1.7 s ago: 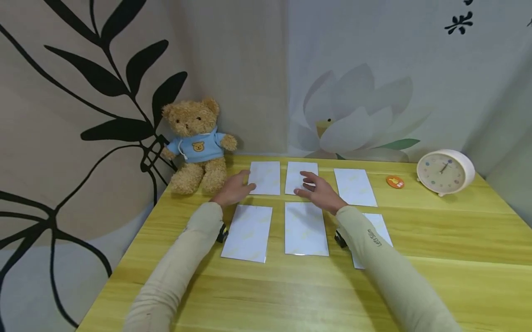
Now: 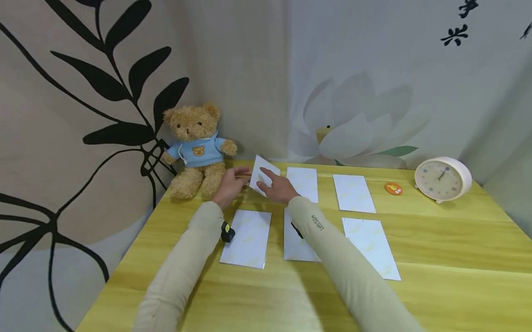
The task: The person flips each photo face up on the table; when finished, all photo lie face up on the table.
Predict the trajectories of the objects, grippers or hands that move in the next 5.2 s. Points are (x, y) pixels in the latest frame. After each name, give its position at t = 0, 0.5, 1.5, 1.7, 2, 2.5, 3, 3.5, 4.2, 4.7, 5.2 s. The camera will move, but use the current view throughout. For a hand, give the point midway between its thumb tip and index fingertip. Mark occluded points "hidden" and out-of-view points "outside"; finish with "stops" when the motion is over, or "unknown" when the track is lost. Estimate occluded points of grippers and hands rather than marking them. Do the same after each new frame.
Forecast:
left hand: (244, 173) (254, 169) (252, 171) (247, 170) (244, 172) (243, 172) (249, 172) (275, 176) (284, 176) (286, 170) (291, 168)
right hand: (253, 175) (254, 169) (269, 169) (271, 171) (270, 176) (270, 177) (272, 175) (301, 180) (305, 187) (293, 174) (293, 172)

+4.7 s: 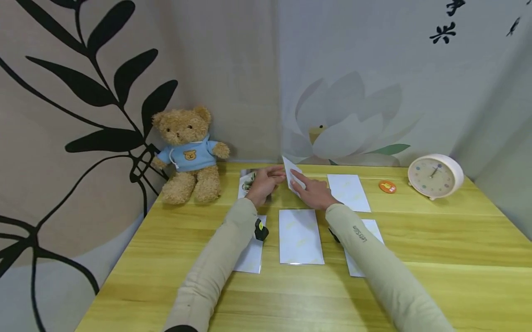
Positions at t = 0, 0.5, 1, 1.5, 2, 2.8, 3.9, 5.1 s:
left hand: (280, 171) (285, 170) (295, 165) (296, 170) (289, 176) (281, 179) (289, 178) (326, 181)
right hand: (287, 176) (287, 174) (296, 167) (305, 165) (311, 171) (308, 179) (324, 183) (345, 189)

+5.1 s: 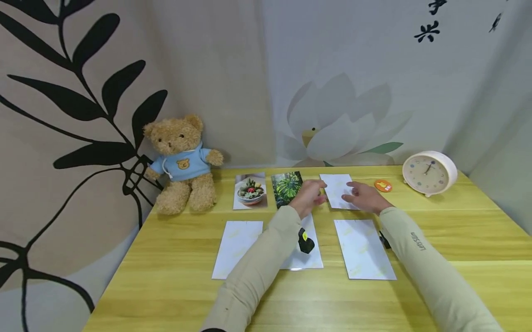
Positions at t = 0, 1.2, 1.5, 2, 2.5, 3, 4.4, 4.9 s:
sunflower photo: (339, 191) (332, 186) (328, 167) (331, 170) (330, 178) (331, 185) stops
left hand: (320, 183) (332, 170) (335, 171) (322, 174) (316, 176) (316, 179) (298, 183) (262, 195)
right hand: (340, 190) (332, 170) (337, 165) (343, 168) (346, 177) (344, 185) (338, 192) (318, 212)

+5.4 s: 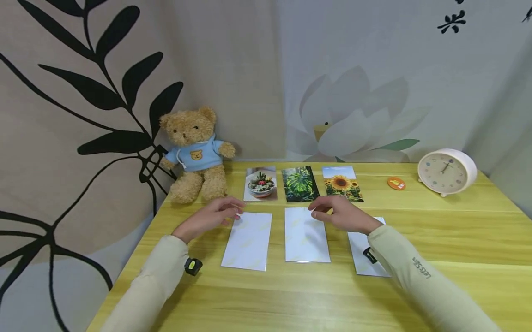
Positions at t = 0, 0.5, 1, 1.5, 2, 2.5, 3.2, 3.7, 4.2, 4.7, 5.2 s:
croissant and coffee photo: (248, 241) (248, 241) (244, 241) (247, 239) (249, 234) (250, 231) (246, 235) (246, 235) (246, 230) (252, 223) (253, 221)
left hand: (237, 208) (225, 222) (229, 229) (224, 219) (232, 214) (239, 216) (244, 214) (246, 211) (245, 215) (232, 211) (227, 210)
right hand: (304, 213) (273, 233) (260, 238) (251, 235) (244, 226) (240, 222) (243, 219) (247, 212) (254, 208) (267, 204) (271, 205)

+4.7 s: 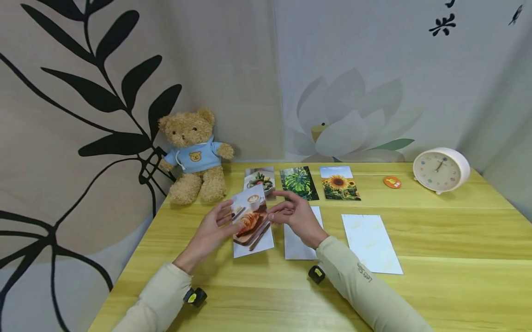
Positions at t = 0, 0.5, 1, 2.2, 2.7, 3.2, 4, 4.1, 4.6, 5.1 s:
yellow ginkgo leaf photo: (301, 235) (301, 235) (301, 235) (301, 235) (302, 232) (304, 229) (307, 227) (306, 227) (299, 231) (297, 216)
left hand: (232, 211) (227, 209) (232, 211) (268, 226) (294, 245) (280, 223) (291, 213) (294, 213) (299, 207) (300, 210)
right hand: (266, 204) (270, 204) (266, 208) (292, 227) (312, 227) (307, 226) (294, 217) (295, 216) (299, 209) (303, 207)

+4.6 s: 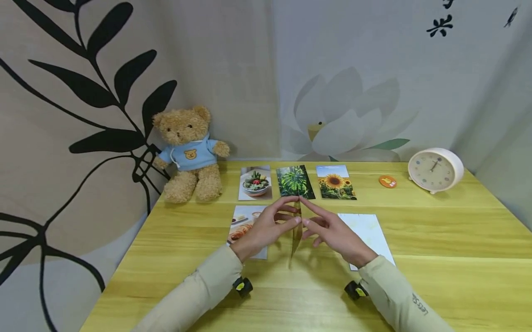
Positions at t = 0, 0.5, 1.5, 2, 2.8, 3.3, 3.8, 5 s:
yellow ginkgo leaf photo: (297, 231) (295, 216) (300, 209) (298, 223) (299, 232) stops
white-backed photo: (368, 239) (368, 239) (368, 239) (368, 239) (368, 239) (368, 239) (368, 239) (353, 230)
left hand: (296, 207) (297, 210) (288, 214) (286, 227) (289, 239) (314, 240) (351, 235) (340, 214)
right hand: (296, 208) (300, 206) (315, 208) (309, 219) (309, 228) (325, 233) (370, 240) (342, 220)

